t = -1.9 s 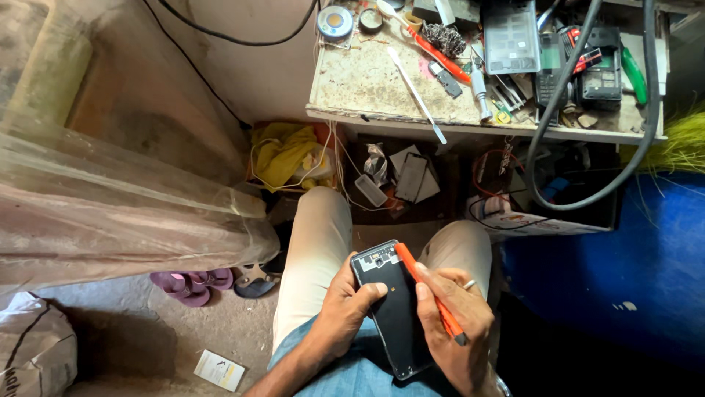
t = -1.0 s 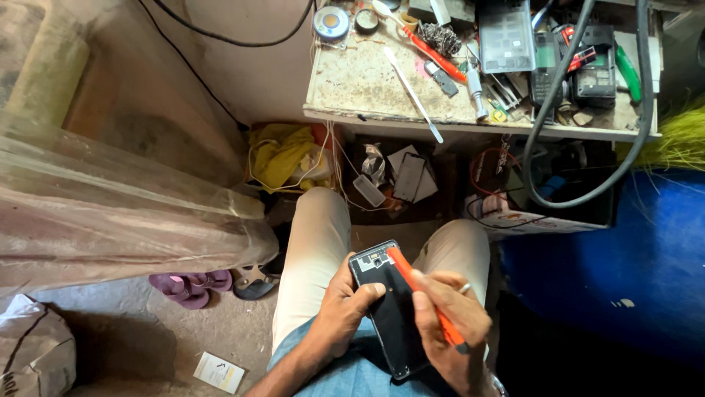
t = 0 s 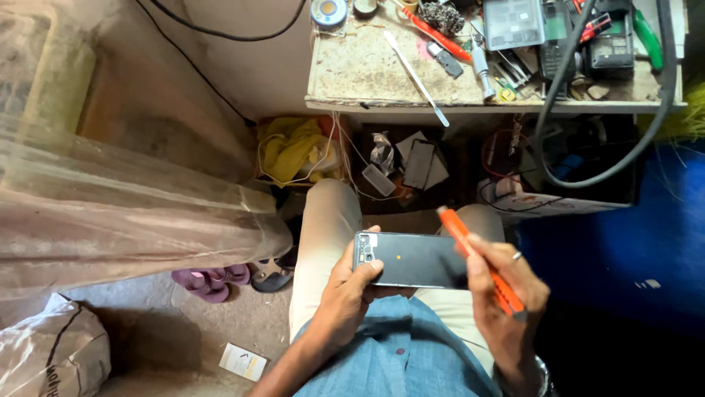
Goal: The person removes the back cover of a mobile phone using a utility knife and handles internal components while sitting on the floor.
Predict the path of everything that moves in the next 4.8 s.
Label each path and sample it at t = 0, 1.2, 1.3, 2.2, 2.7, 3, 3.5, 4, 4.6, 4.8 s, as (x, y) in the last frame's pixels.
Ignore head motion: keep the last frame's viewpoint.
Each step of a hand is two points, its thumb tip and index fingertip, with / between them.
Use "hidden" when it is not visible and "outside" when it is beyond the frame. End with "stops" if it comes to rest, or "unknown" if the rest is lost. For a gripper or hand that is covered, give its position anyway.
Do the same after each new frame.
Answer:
black smartphone without back cover: (410, 260) (377, 241) (361, 242) (338, 250) (389, 270) (420, 285) (469, 339) (483, 358) (559, 371) outside
orange utility knife: (481, 262) (535, 244) (572, 231) outside outside stops
left hand: (377, 265)/(381, 230) (341, 257)/(337, 222) (326, 260)/(323, 225) (305, 268)/(300, 230) (354, 308)/(330, 249) (347, 302)/(345, 266) (316, 280)/(285, 273) (306, 283)/(301, 284) (390, 309)/(377, 304) (395, 313)/(378, 309)
right hand: (474, 254)/(473, 234) (508, 236)/(531, 219) (544, 218)/(556, 204) (561, 8)/outside (439, 273)/(423, 262) (478, 291)/(460, 294) (527, 320)/(512, 323) (546, 339)/(520, 361) (629, 358)/(601, 354) (664, 396)/(628, 385)

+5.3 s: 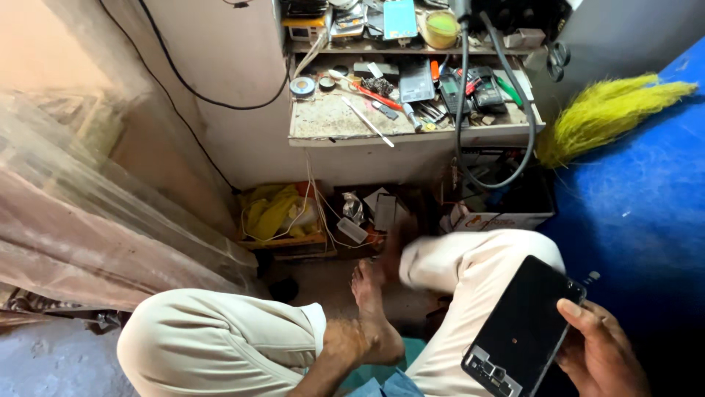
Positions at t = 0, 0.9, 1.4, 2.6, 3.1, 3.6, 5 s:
black smartphone without back cover: (524, 329) (457, 309) (515, 327) (408, 284) (406, 288) (408, 292) (358, 287)
left hand: (375, 338)/(359, 331) (393, 304)/(382, 292) (472, 211)/(468, 203) (402, 230)/(401, 239) (400, 239)/(393, 237) (367, 243)/(369, 253) (356, 272)/(365, 267)
right hand: (568, 304)/(545, 303) (496, 282)/(485, 292) (551, 304)/(538, 312) (424, 263)/(421, 274) (423, 265)/(421, 277) (426, 258)/(424, 271) (444, 82)/(446, 77)

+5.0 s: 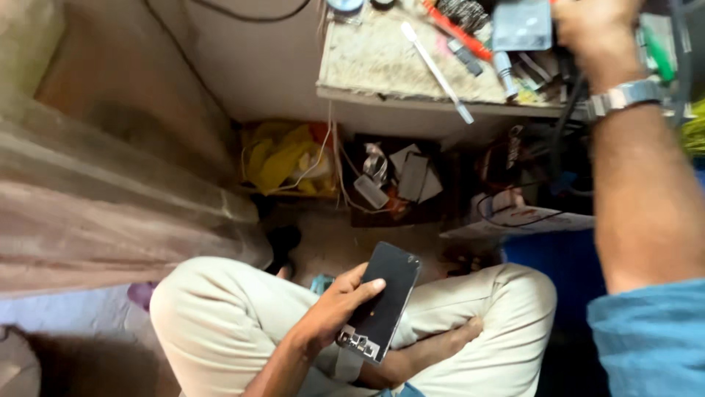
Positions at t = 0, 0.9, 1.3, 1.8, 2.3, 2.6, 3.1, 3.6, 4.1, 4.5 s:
black smartphone without back cover: (380, 301) (389, 364) (393, 387) outside outside (390, 395) (396, 395) (364, 385) (342, 337) (356, 313)
orange utility knife: hidden (472, 346) (455, 380) (453, 391) (465, 385) (458, 385) (491, 374) (494, 321) (534, 296) (592, 76)
left hand: (380, 283)/(392, 273) (397, 340)/(402, 327) (403, 360)/(410, 343) (404, 374)/(411, 357) (403, 371)/(412, 357) (402, 370)/(410, 354) (399, 369)/(410, 355) (366, 362)/(379, 348) (340, 325)/(350, 311) (355, 296)/(365, 282)
right hand: (558, 7)/outside (431, 315)/(430, 303) (429, 351)/(435, 337) (424, 362)/(427, 344) (438, 352)/(439, 338) (430, 353)/(431, 340) (469, 345)/(464, 327) (491, 311)/(490, 294) (520, 291)/(501, 287) (590, 85)/(595, 76)

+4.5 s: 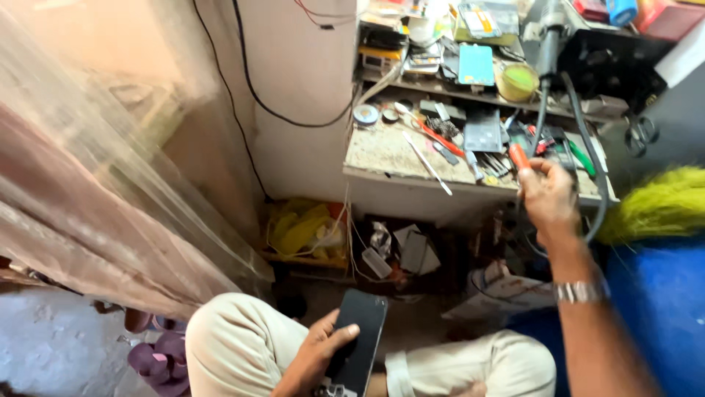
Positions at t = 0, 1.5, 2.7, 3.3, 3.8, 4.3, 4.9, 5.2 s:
black smartphone without back cover: (355, 345) (366, 320) hidden hidden (356, 316) (379, 347) stops
orange utility knife: (521, 161) (487, 147) stops
left hand: (354, 328)/(363, 318) (364, 298)/(369, 295) (340, 282)/(343, 287) unknown
right hand: (522, 167)/(526, 163) (396, 334)/(388, 337) unknown

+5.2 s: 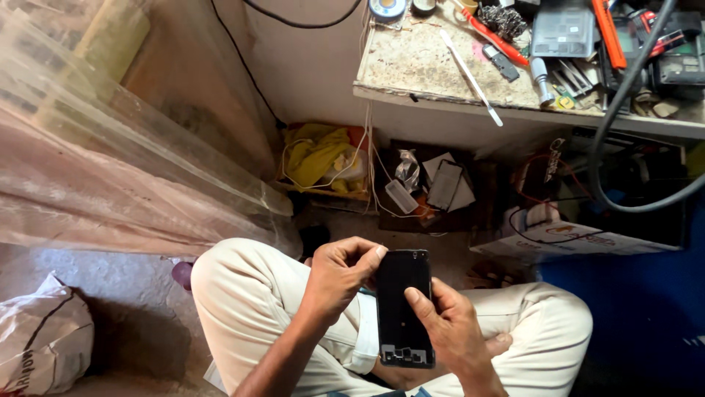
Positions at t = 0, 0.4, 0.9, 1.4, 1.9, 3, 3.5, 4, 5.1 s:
black smartphone without back cover: (404, 308) (415, 315) (419, 301) (416, 311) (407, 284) (408, 269) (416, 261) (380, 258) (391, 251)
left hand: (380, 249)/(385, 257) (366, 249)/(383, 255) (405, 308)/(406, 302) (406, 321)/(408, 311) (393, 287)/(393, 283) (396, 271)/(395, 269) (404, 281)/(390, 237) (388, 254)/(407, 218) (390, 252)/(424, 215)
right hand: (411, 294)/(402, 289) (421, 289)/(403, 285) (426, 279)/(411, 279) (441, 257)/(438, 256) (475, 252)/(466, 251) (446, 312)/(439, 315) (429, 311)/(436, 305) (443, 305)/(445, 295) (432, 310)/(429, 313)

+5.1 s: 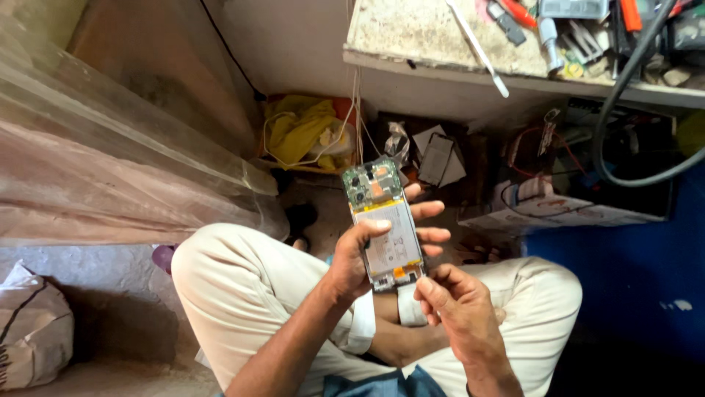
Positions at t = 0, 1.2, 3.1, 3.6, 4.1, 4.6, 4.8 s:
black smartphone without back cover: (383, 224) (387, 232) (415, 223) (421, 226) (423, 229) (411, 228) (414, 233)
left hand: (383, 223)/(418, 185) (392, 238)/(416, 196) (412, 236)/(414, 217) (410, 236)/(413, 215) (413, 236)/(418, 215) (399, 231)/(406, 213) (400, 232)/(406, 213)

